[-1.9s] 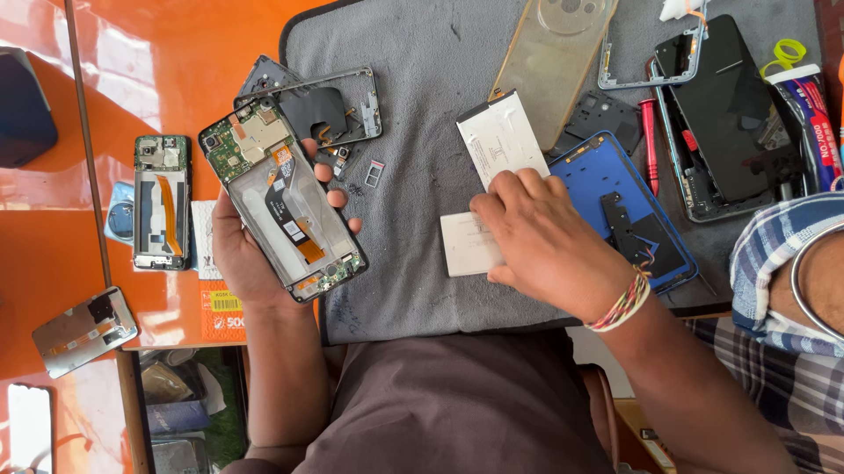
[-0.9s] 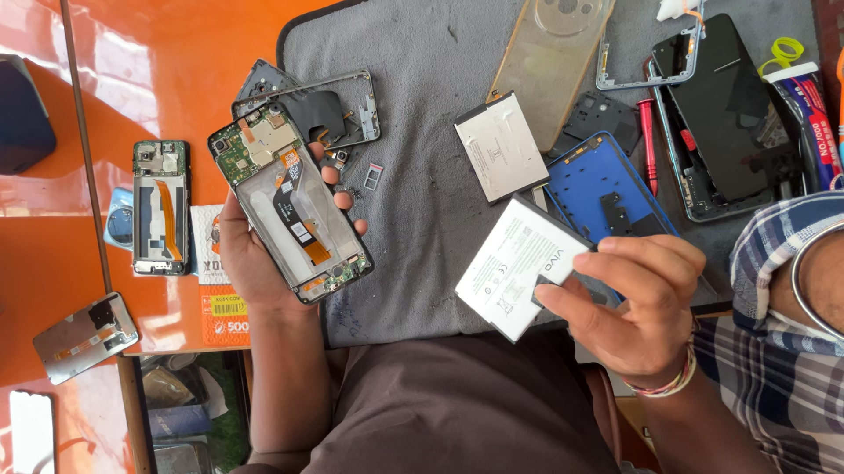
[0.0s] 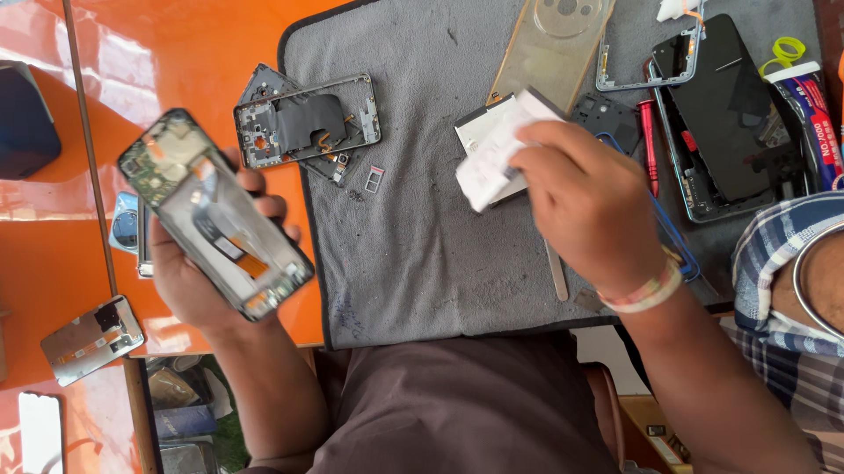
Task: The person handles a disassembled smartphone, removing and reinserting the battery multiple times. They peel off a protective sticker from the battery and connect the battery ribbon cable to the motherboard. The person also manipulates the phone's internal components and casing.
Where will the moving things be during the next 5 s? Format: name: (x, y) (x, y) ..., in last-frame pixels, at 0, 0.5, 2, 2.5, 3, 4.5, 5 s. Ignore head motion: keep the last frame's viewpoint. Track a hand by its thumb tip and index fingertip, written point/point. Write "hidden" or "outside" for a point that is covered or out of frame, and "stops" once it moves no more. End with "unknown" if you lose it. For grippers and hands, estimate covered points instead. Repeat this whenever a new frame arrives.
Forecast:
opened smartphone with printed screen protector: (215, 215) (348, 312) (438, 240) (435, 257) (462, 247) (443, 255) (447, 269)
white Vivo battery: (508, 151) (196, 214) (182, 229) stops
silver Infinix battery: (477, 132) (477, 132) (499, 145) (533, 140) (623, 213) (513, 307) (477, 301)
left hand: (151, 208)/(229, 167) (252, 275)/(428, 255) (380, 193)/(488, 193) (376, 216)/(492, 210) (406, 202)/(517, 203) (354, 258)/(443, 180) (353, 293)/(460, 207)
right hand: (528, 155)/(521, 155) (327, 155)/(328, 142) (506, 150)/(522, 120) (525, 157)/(554, 109) (644, 221)/(612, 180) (460, 339)/(496, 276) (429, 335)/(425, 281)

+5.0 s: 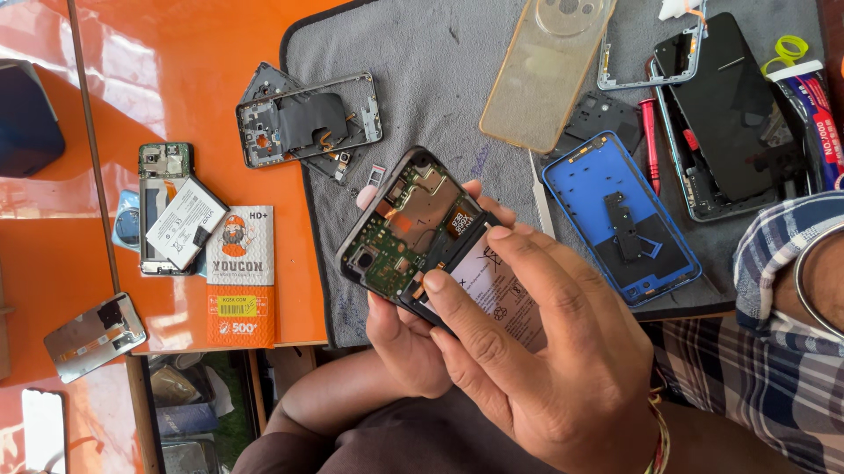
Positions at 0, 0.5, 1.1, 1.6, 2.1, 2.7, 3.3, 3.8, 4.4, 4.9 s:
opened smartphone with printed screen protector: (455, 263) (458, 269) (458, 267) (458, 269) (449, 275) (439, 266) (426, 274) (431, 265) (430, 263) (421, 284)
silver Infinix battery: (491, 292) (495, 294) (491, 291) (487, 293) (479, 293) (467, 281) (454, 286) (446, 286) (441, 293) (439, 318)
left hand: (361, 287)/(467, 201) (374, 305)/(463, 207) (379, 303)/(463, 197) (376, 306)/(460, 206) (375, 311)/(442, 214) (339, 301)/(423, 205) (308, 304)/(416, 203) (298, 280)/(435, 201) (301, 250)/(455, 197) (289, 296)/(448, 218)
right hand: (439, 328)/(436, 274) (441, 336)/(437, 282) (443, 332)/(433, 277) (447, 325)/(432, 279) (439, 332)/(426, 281) (412, 348)/(417, 257) (400, 349)/(415, 249) (458, 354)/(518, 230) (544, 395)/(504, 336) (516, 416)/(502, 304)

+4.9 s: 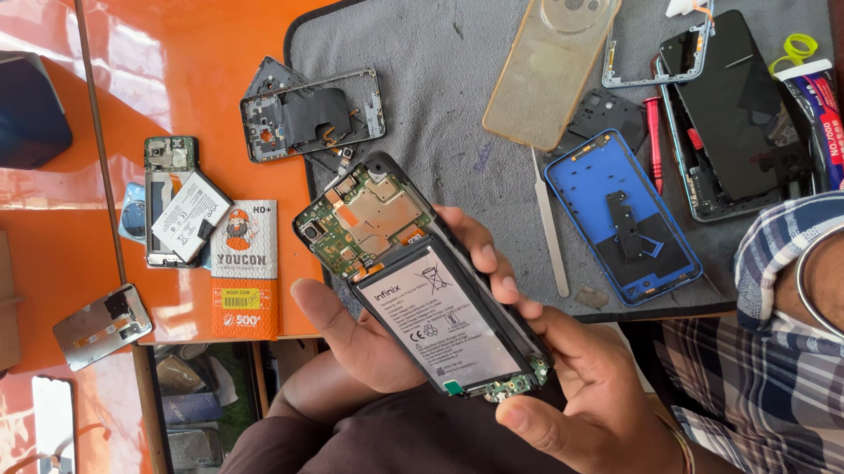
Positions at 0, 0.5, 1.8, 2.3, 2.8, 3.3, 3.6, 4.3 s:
opened smartphone with printed screen protector: (422, 279) (423, 291) (439, 297) (453, 298) (424, 339) (405, 341) (421, 302) (486, 232)
silver Infinix battery: (439, 313) (441, 333) (454, 344) (459, 347) (439, 385) (437, 379) (460, 336) hidden
left hand: (290, 289)/(450, 213) (284, 300)/(455, 234) (283, 294)/(506, 246) (294, 267)/(526, 232) (340, 322)/(466, 252) (390, 253)/(370, 276) (409, 225)/(399, 232) (451, 180)/(473, 179)
right hand: (515, 413)/(504, 301) (508, 420)/(484, 322) (500, 437)/(485, 327) (527, 456)/(498, 370) (523, 464)/(482, 419) (521, 433)/(468, 398) (544, 382)/(476, 354) (531, 239)/(528, 232)

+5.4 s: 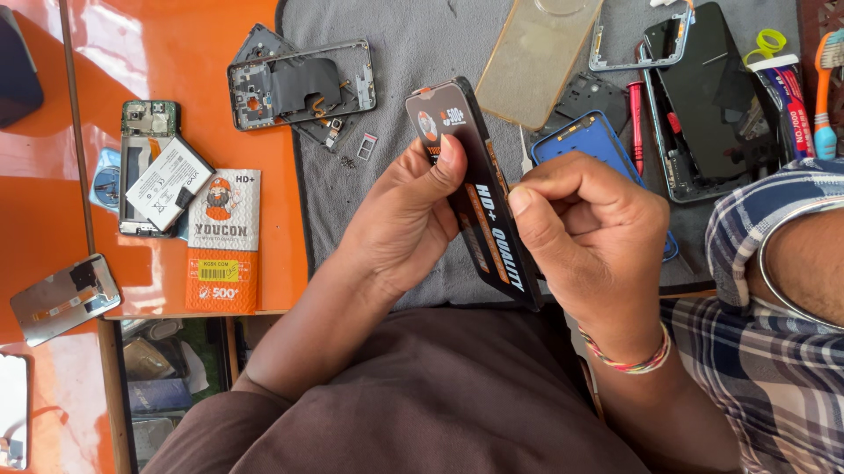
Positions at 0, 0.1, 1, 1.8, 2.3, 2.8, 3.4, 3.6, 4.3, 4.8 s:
left hand: (450, 141)/(468, 144) (451, 140)/(471, 142) (445, 134)/(463, 141) (446, 138)/(463, 140) (451, 139)/(470, 141) (454, 137)/(474, 139) (456, 141)/(476, 143) (455, 139)/(472, 141) (453, 131)/(475, 129) (458, 135)/(482, 134)

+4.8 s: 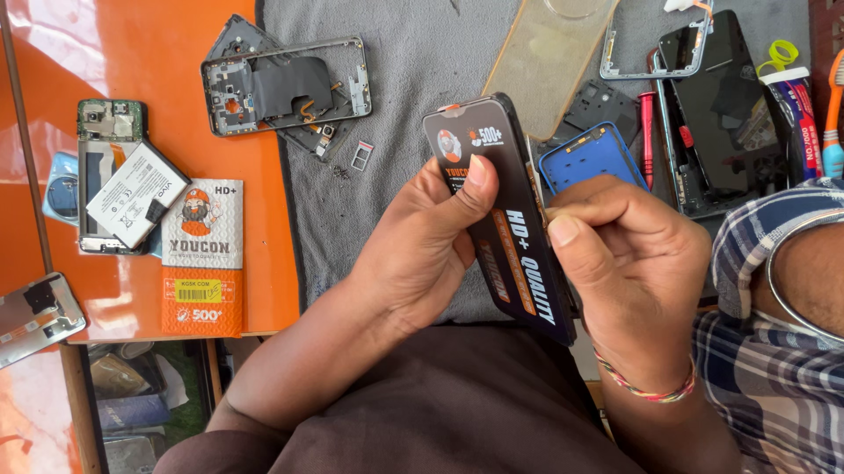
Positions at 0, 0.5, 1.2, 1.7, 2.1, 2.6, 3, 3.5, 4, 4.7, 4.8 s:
opened smartphone with printed screen protector: (501, 217) (498, 212) (507, 238) (463, 313) (472, 290) (517, 212) (499, 213) (488, 227) (485, 232) stops
left hand: (482, 163)/(505, 158) (477, 157)/(501, 153) (466, 219)/(479, 201) (419, 283)/(433, 295) (454, 293)/(468, 272) (504, 164)/(517, 155) (516, 170)/(515, 161) (497, 179)/(499, 172) (493, 189)/(490, 183) (494, 187)/(485, 189) (490, 183)/(490, 177)
right hand: (560, 223)/(560, 237) (565, 232)/(557, 223) (529, 282)/(564, 253) (481, 381)/(484, 351) (515, 350)/(508, 318) (549, 232)/(543, 163) (532, 238)/(531, 175) (569, 224)/(538, 193) (553, 241)/(541, 250) stops

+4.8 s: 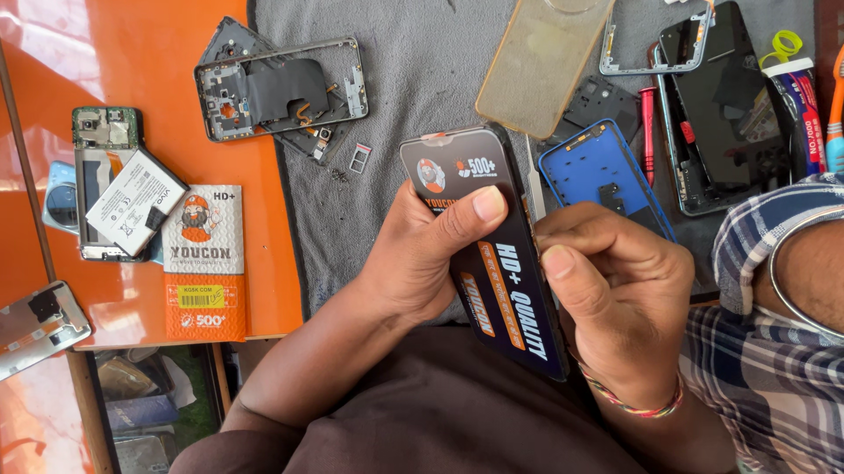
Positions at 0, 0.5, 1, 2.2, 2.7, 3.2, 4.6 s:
opened smartphone with printed screen protector: (487, 248) (486, 245) (497, 235) (495, 218) stops
left hand: (493, 197)/(492, 189) (493, 190)/(497, 170) (508, 174)/(511, 166) (506, 156)/(505, 156) stops
right hand: (558, 254)/(546, 268) (555, 247)/(549, 262) (567, 224)/(559, 241) (563, 199)/(547, 202) (564, 197)/(553, 207) stops

